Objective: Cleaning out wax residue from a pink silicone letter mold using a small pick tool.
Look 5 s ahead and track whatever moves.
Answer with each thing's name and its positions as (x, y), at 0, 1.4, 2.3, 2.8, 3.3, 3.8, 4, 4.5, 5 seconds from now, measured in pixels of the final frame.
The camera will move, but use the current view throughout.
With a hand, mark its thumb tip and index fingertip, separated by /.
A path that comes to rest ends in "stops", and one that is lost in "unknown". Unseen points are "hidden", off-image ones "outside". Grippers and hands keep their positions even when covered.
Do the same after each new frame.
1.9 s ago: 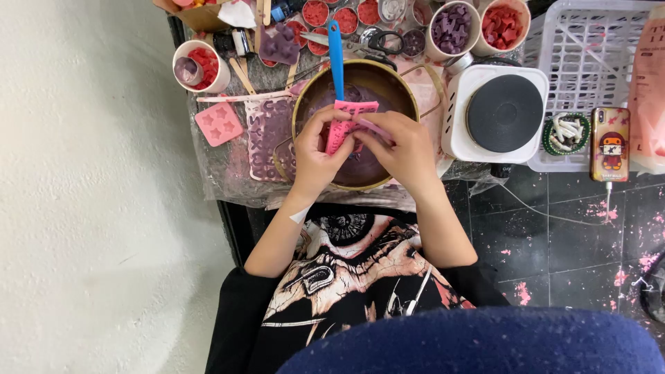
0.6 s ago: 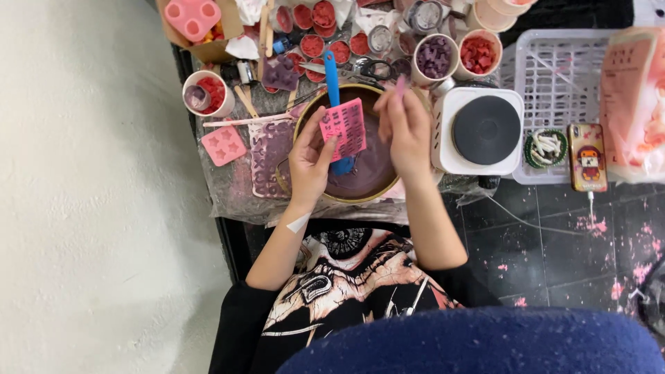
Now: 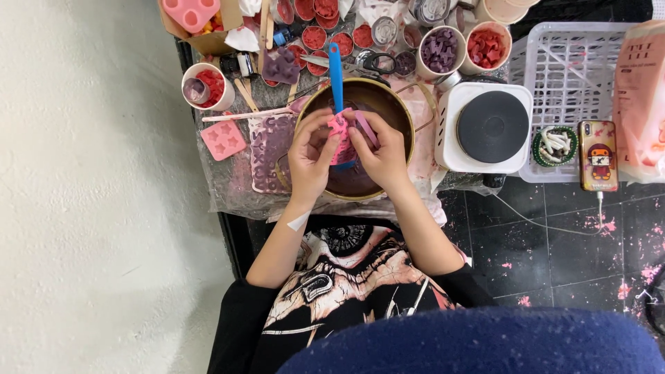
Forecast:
pink silicone letter mold: (341, 139) (281, 131) (271, 128) stops
pink tweezers pick tool: (366, 129) (390, 112) (372, 125) (372, 126) (371, 127) (391, 122) stops
left hand: (337, 135)/(330, 118) (269, 130)/(259, 108) (348, 143)/(347, 134) (348, 139)/(345, 131) (349, 144)/(352, 132) (337, 134)/(342, 124) (339, 133)/(341, 120) (343, 137)/(345, 122) (342, 137)/(344, 125)
right hand: (351, 131)/(350, 114) (377, 120)/(375, 119) (362, 134)/(359, 136) (363, 135)/(361, 138) (358, 136)/(358, 137) (394, 114)/(379, 116) (407, 110)/(397, 113) (384, 116)/(392, 110) (383, 117)/(390, 113)

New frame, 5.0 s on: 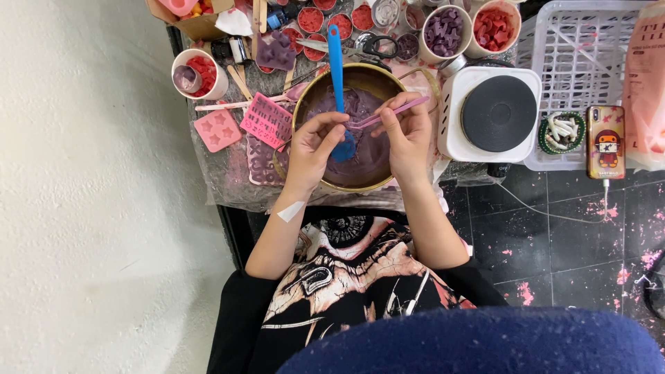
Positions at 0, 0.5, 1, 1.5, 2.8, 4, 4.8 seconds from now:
pink tweezers pick tool: (389, 113) (389, 115) (390, 116) (389, 115) (394, 113) (392, 121) (440, 37)
left hand: (341, 130)/(344, 117) (341, 129)/(345, 118) (341, 128)/(344, 114) (343, 130)/(349, 121) (336, 126)/(339, 119) (343, 130)/(344, 123) (261, 129)/(242, 114)
right hand: (385, 109)/(392, 104) (384, 113)/(393, 109) (386, 113)/(394, 109) (383, 111)/(392, 108) (394, 108)/(382, 107) (358, 125)/(363, 121) (426, 42)/(438, 45)

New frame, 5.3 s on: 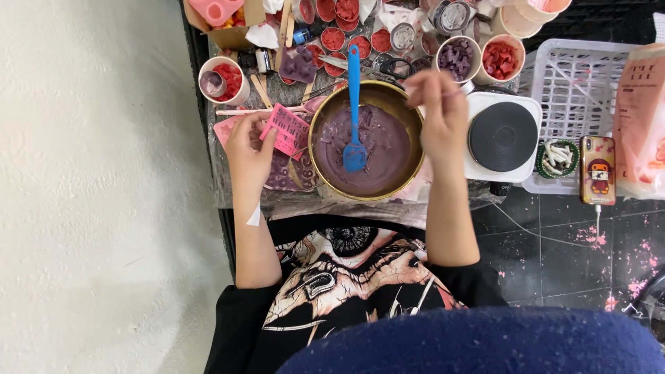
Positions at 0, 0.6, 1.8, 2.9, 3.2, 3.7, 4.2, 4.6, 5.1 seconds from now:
pink silicone letter mold: (285, 130) (345, 127) (282, 133) (265, 143) stops
pink tweezers pick tool: (426, 96) (378, 144) (395, 144) (382, 162) (395, 143) (395, 143) (391, 146) stops
left hand: (276, 132)/(267, 117) (338, 145)/(331, 118) (300, 148)/(275, 127) (365, 155)/(369, 139) (363, 151)/(367, 135) (369, 150)/(373, 134) (367, 146)/(369, 131) (367, 149)/(370, 133) (365, 145)/(365, 135)
right hand: (426, 81)/(410, 84) (351, 147)/(355, 133) (371, 145)/(373, 139) stops

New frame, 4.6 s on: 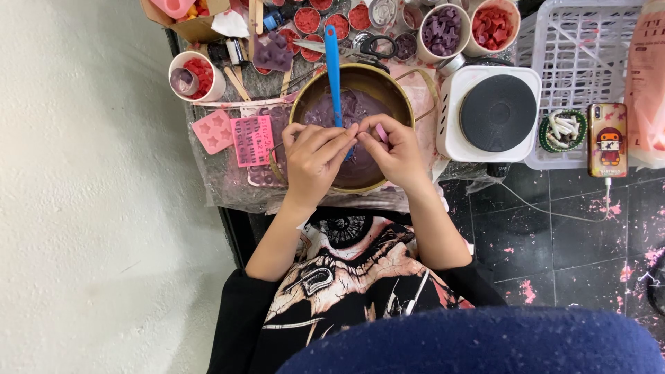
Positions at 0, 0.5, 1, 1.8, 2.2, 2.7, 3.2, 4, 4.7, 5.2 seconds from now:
pink silicone letter mold: (253, 140) (253, 140) (253, 140) (253, 140) (253, 140) (252, 143) (257, 144) (283, 123) (306, 125) (314, 128)
pink tweezers pick tool: (381, 132) (378, 133) (385, 129) (372, 132) (371, 118) (319, 134) (317, 127) (345, 107) (367, 110) (368, 110)
left hand: (355, 141)/(355, 125) (353, 137)/(352, 127) (341, 135)/(347, 128) (340, 141)/(331, 131) (306, 136)/(301, 130) (246, 149)/(222, 136) (262, 151)/(221, 122) (293, 141)/(264, 109) (317, 130)/(310, 113) (334, 135)/(325, 118)
right hand: (360, 136)/(360, 131) (361, 136)/(362, 132) (380, 122)/(370, 127) (349, 137)/(348, 128) (350, 122)/(352, 114) (318, 136)/(320, 129) (323, 131)/(328, 126) (336, 106)/(338, 96) (341, 114)/(336, 102) (350, 119)/(351, 119)

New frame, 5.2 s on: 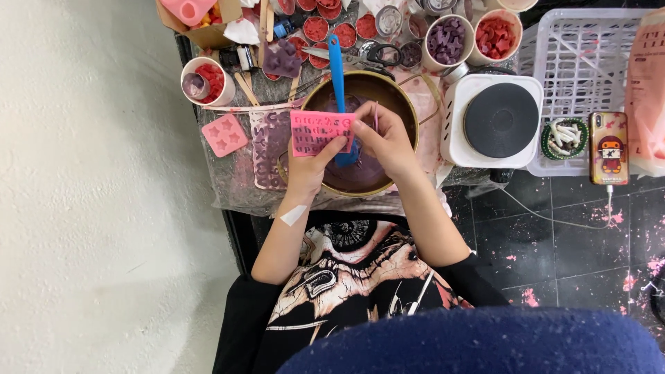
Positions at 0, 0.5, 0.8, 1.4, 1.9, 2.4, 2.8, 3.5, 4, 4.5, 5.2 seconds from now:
pink tweezers pick tool: (375, 116) (369, 131) (365, 147) (381, 136) (374, 132) (375, 140) (375, 140) (397, 144) (382, 149) (387, 133) (420, 104)
left hand: (341, 140)/(333, 124) (339, 136)/(334, 124) (336, 132)/(329, 123) (341, 137)/(331, 124) (344, 140)/(334, 127) (330, 136)/(328, 126) (335, 141)/(337, 122) (333, 139)/(327, 127) (331, 137)/(328, 125) (333, 139)/(330, 127) (325, 140)/(331, 122)
right hand: (357, 124)/(358, 124) (352, 126)/(354, 121) (348, 134)/(346, 121) (352, 131)/(356, 123) (354, 133)/(360, 129) (355, 135)/(358, 118) (349, 144)/(348, 124) (416, 138)/(384, 141) (361, 142)/(363, 140) (378, 131)/(376, 129) (412, 94)/(412, 88)

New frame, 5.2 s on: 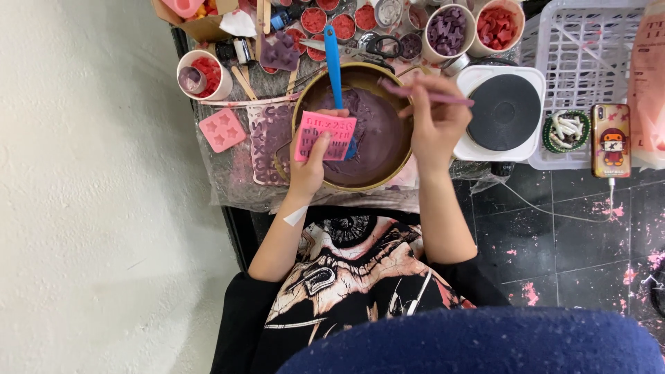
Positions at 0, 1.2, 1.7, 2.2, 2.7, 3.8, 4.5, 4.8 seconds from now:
pink silicone letter mold: (324, 137) (317, 148) stops
left hand: (327, 133)/(333, 114) (310, 144)/(322, 122) (310, 146)/(323, 125) (313, 145)/(326, 124) (312, 146)/(325, 125) (313, 143)/(326, 123) (316, 154)/(309, 113) (320, 152)/(307, 115)
right hand: (418, 86)/(418, 80) (388, 74)/(392, 68) (383, 75)/(387, 73) (392, 75)/(390, 77) (398, 72)/(394, 72) (396, 75)/(394, 77) (361, 139)/(362, 130) (348, 139)/(351, 130)

